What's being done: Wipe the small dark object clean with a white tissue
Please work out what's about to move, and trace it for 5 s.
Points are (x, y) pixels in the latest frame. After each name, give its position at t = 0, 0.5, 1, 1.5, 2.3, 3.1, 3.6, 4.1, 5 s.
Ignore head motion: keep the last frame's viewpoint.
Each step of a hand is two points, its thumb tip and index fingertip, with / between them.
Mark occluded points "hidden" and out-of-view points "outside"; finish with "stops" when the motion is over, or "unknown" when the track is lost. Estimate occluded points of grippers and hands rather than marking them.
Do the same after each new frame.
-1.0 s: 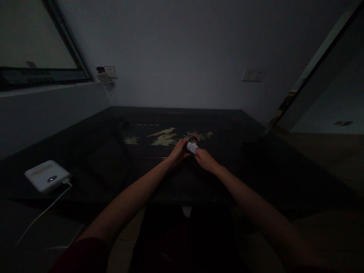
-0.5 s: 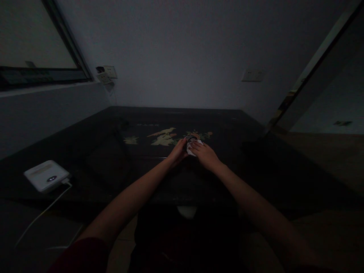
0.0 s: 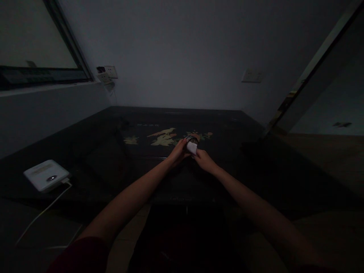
white tissue: (192, 147) (192, 149) (191, 149) (191, 147) (193, 147) (192, 148) (192, 148) (194, 146) (200, 141)
left hand: (188, 139)/(190, 140) (188, 139)/(190, 140) (188, 139)/(190, 139) (187, 139)/(189, 140) (189, 139)/(190, 140) (188, 139)/(190, 140) (187, 138)/(190, 140) (185, 135)/(193, 139) (195, 147)/(193, 144)
right hand: (193, 155)/(187, 154) (197, 157)/(191, 155) (197, 154)/(188, 150) (194, 156)/(187, 154) (197, 154)/(188, 151) (194, 155)/(187, 154) (196, 155)/(190, 155) (198, 153)/(190, 148) (198, 148)/(194, 149)

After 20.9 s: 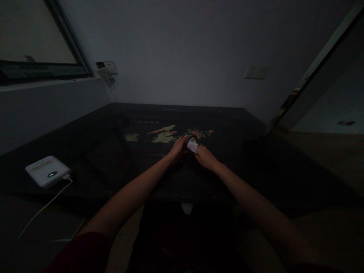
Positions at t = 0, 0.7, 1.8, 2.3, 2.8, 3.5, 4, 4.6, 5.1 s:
white tissue: (192, 146) (192, 145) (193, 145) (194, 144) (192, 145) (198, 143) (202, 139) (196, 144) (193, 146)
left hand: (188, 135)/(190, 138) (188, 136)/(190, 138) (187, 136)/(190, 138) (187, 135)/(190, 137) (187, 135)/(190, 138) (194, 141)/(194, 137) (194, 142)/(194, 143) (189, 136)/(193, 136) (187, 135)/(190, 137)
right hand: (196, 154)/(189, 150) (195, 153)/(189, 149) (196, 152)/(187, 147) (191, 151)/(186, 150) (197, 153)/(189, 148) (201, 148)/(194, 142) (200, 146)/(191, 139) (201, 150)/(191, 146) (190, 153)/(189, 149)

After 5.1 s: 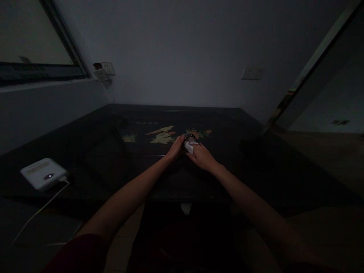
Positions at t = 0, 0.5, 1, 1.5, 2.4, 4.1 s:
right hand: (188, 154)/(187, 150) (188, 150)/(184, 151) (196, 152)/(188, 149) stops

